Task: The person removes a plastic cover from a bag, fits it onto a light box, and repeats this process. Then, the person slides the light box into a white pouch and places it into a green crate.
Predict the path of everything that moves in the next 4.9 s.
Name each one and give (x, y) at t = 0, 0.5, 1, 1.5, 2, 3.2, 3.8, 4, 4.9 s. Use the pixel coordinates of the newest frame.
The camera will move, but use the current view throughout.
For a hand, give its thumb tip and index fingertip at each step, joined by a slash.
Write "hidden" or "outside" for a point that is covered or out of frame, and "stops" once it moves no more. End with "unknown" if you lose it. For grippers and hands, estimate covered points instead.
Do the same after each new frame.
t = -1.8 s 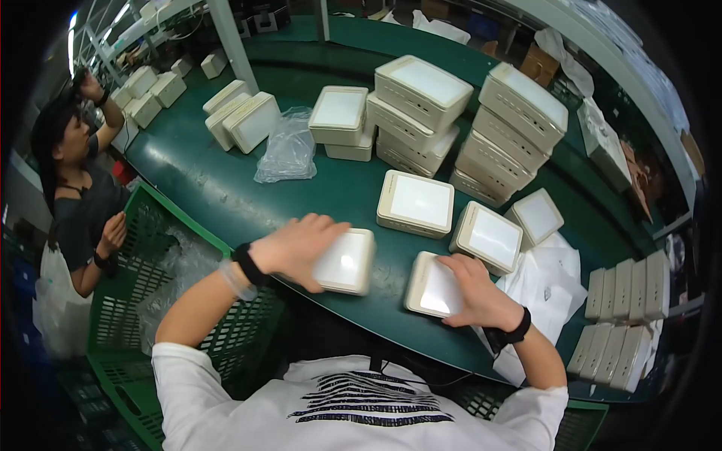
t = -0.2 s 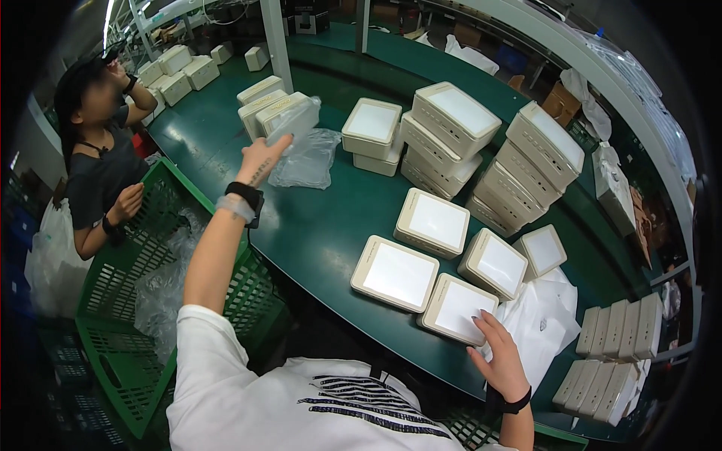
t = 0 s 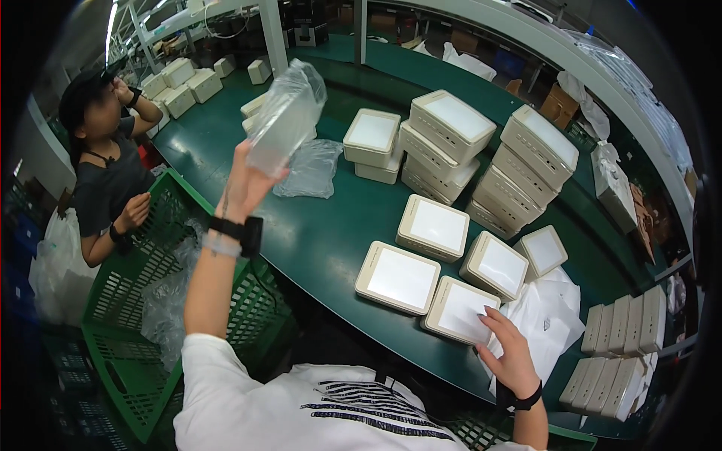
clear plastic bag: (287, 116) (426, 261) (405, 288) (356, 291) (362, 305) hidden hidden hidden hidden
clear plastic cover: (285, 122) (441, 248) (444, 268) (401, 247) (391, 262) (460, 328) (412, 329) (376, 342) (459, 309)
clear plastic cover: hidden hidden hidden hidden hidden (457, 330) (404, 327) (357, 336) (411, 362)
left hand: (253, 139)/(278, 137) (358, 247)/(449, 274) (379, 321)/(426, 299) (365, 327)/(379, 319) (353, 334)/(360, 294) (188, 272)/(175, 251) (388, 388)/(392, 282) (369, 390)/(371, 290) (374, 392)/(422, 334)
right hand: (479, 349)/(483, 316) (476, 275)/(425, 183) (488, 298)/(459, 196) (393, 354)/(358, 234) (383, 372)/(354, 266) (505, 375)/(499, 248) (401, 383)/(469, 268) (367, 392)/(442, 282) (454, 342)/(460, 276)

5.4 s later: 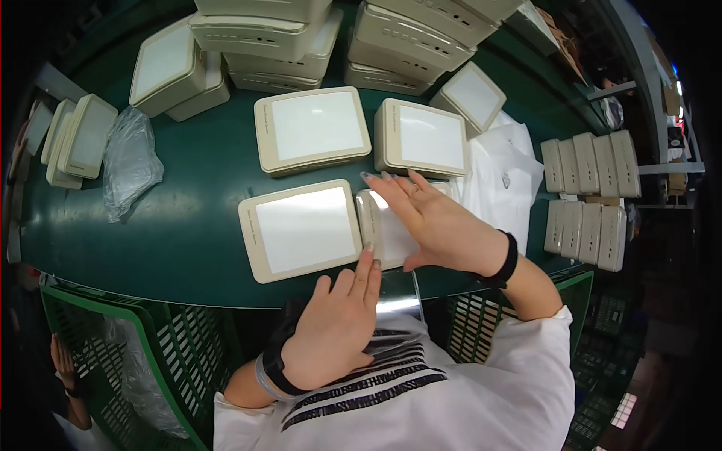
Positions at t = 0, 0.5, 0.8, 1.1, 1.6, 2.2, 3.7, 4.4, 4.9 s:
cream light box: (389, 227) (389, 227) (389, 227) (389, 227) (396, 222) (528, 198) (631, 240) stops
clear plastic cover: (395, 225) (407, 221) (405, 222) (404, 222) (391, 220) (520, 192) hidden hidden hidden
clear plastic cover: (386, 302) (382, 301) (384, 302) (389, 300) (380, 305) (383, 321) (306, 259) (288, 231) (291, 227)
left hand: (365, 350)/(374, 268) (357, 345)/(370, 266) (356, 348)/(372, 270) (359, 351)/(376, 273) (346, 357)/(368, 279) (346, 376)/(367, 290) (370, 386)/(238, 290) (228, 277)/(237, 228) (205, 281)/(240, 240)
right hand: (409, 263)/(375, 183) (454, 256)/(449, 166) (450, 258)/(440, 173) (448, 253)/(435, 180) (418, 248)/(412, 181) (511, 243)/(552, 182) (343, 357)/(410, 207) (325, 307)/(350, 191) (328, 305)/(367, 182)

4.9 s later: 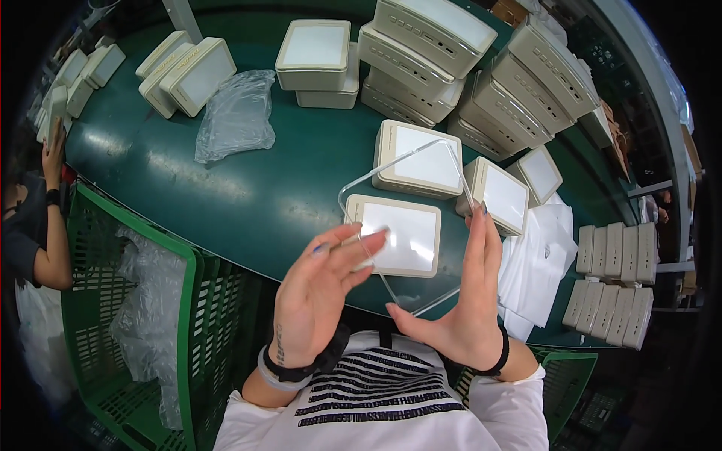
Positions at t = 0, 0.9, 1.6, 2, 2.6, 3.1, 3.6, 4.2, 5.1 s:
cream light box: (394, 236) (394, 236) (394, 236) (394, 236) (393, 236) (391, 244) (385, 238) outside outside
cream light box: (419, 160) (419, 160) (419, 160) (419, 160) (419, 160) (419, 160) (419, 160) (419, 160) (416, 194)
clear plastic cover: (407, 225) (407, 231) (417, 229) (400, 235) (393, 235) (391, 242) (386, 238) outside hidden
left hand: (312, 244)/(351, 222) (315, 269)/(332, 234) (341, 334)/(331, 321) (313, 337)/(300, 315) (342, 279)/(354, 190) (340, 283)/(352, 197) (352, 274)/(322, 210) (308, 279)/(320, 274) (384, 219)/(403, 149)
right hand: (404, 304)/(484, 207) (403, 311)/(478, 211) (424, 300)/(478, 202) (427, 282)/(419, 196) (430, 286)/(433, 195) (426, 293)/(426, 213) (419, 282)/(409, 219) (457, 14)/outside (499, 223)/(507, 156)

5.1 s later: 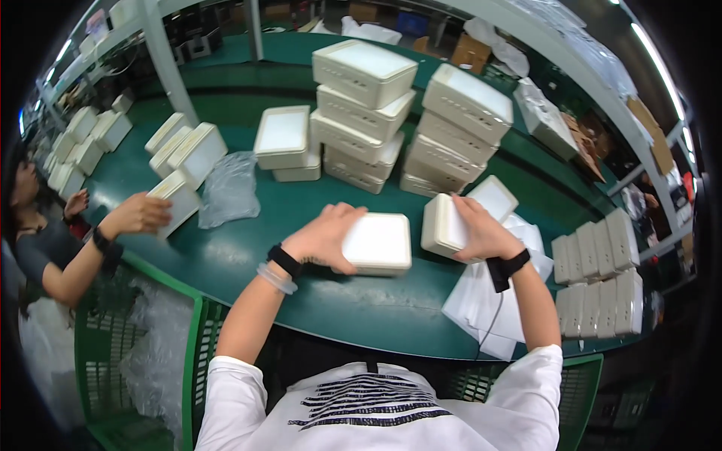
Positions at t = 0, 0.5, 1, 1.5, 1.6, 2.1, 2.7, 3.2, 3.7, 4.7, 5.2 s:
cream light box: (375, 242) (381, 278) stops
cream light box: (449, 228) (439, 229) (443, 227) (437, 226) (433, 226) (446, 225) stops
clear plastic bag: (229, 189) (229, 189) (251, 193) (241, 204) (230, 207) (309, 229) (364, 299) (360, 330) (145, 367) hidden hidden
clear plastic cover: hidden hidden (260, 190) (249, 199) (240, 202) (310, 233) (375, 234) (389, 264) (418, 252) (415, 279) (424, 277)
clear plastic cover: hidden hidden hidden hidden hidden hidden hidden hidden (417, 255) (415, 282) (422, 281)
left hand: (350, 267)/(359, 207) (289, 202)/(248, 183) (285, 221)/(242, 210) (265, 234)/(238, 214) (249, 233)/(231, 215) (287, 297)/(305, 277) (337, 319)/(346, 285) (331, 340)/(344, 308) (139, 386)/(126, 371) (349, 376)/(333, 351) (405, 416)/(401, 371)
right hand: (456, 254)/(453, 194) (438, 245)/(437, 197) (444, 257)/(433, 219) (443, 258)/(433, 218) (443, 259)/(433, 219) (426, 293)/(393, 185) (362, 367)/(318, 294) (448, 312)/(367, 172) (487, 226)/(404, 161) (482, 272)/(400, 179) (493, 270)/(420, 178)

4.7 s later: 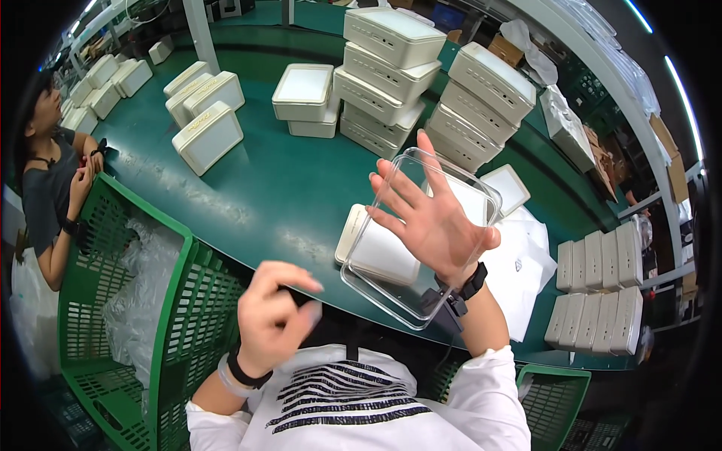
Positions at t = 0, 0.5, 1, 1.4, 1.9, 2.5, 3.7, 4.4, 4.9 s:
cream light box: (378, 245) (378, 245) (378, 245) (378, 245) (378, 245) (378, 245) (373, 253) (280, 77) (303, 73)
clear plastic cover: (421, 237) (430, 237) (418, 243) (399, 238) (377, 235) (377, 238) (374, 252) (280, 71) hidden
clear plastic cover: (420, 240) (428, 240) (406, 254) (306, 300) (340, 317) (344, 309) (337, 296) (279, 254) (239, 202)
left hand: (333, 336)/(321, 304) (387, 393)/(391, 340) (403, 328)/(346, 217) (303, 347)/(283, 251) (309, 352)/(339, 275) (305, 340)/(342, 273) (292, 337)/(326, 271) (278, 322)/(249, 227) (272, 242)/(194, 199)
right hand: (494, 234)/(418, 136) (506, 234)/(438, 138) (465, 295)/(426, 150) (387, 290)/(415, 175) (365, 276)/(356, 186) (376, 288)/(370, 196) (399, 294)/(398, 226) (264, 102)/(299, 56) (291, 149)/(289, 118)

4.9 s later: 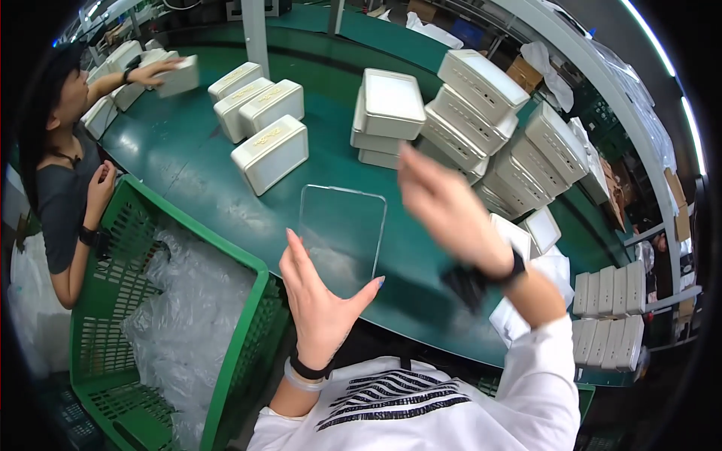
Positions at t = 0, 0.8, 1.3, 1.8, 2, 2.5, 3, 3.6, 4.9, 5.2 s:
cream light box: (510, 237) (510, 237) (510, 237) (510, 237) (510, 237) (511, 252) (524, 267) (517, 269) (403, 76) (403, 76)
cream light box: (270, 154) (270, 154) (270, 154) (270, 154) (270, 154) (270, 154) (270, 154) (270, 154) (281, 147) (322, 174)
clear plastic cover: (341, 238) (523, 243) (510, 245) (507, 249) (507, 249) (509, 260) (522, 288) (525, 289) hidden hidden
left hand: (371, 281)/(287, 230) (482, 305)/(478, 253) (487, 261)/(493, 207) (477, 269)/(492, 213) (476, 267)/(491, 212) (510, 240)/(489, 208) (512, 295)/(498, 228) (514, 311)/(522, 253) (262, 171)/(244, 142) (297, 166)/(284, 167)
right hand: (408, 192)/(399, 154) (528, 284)/(533, 230) (517, 284)/(512, 234) (518, 290)/(518, 230) (517, 287)/(517, 229) (506, 292)/(530, 251) (555, 305)/(552, 245) (538, 256)/(510, 226) (442, 85)/(419, 101) (453, 247)/(436, 242)

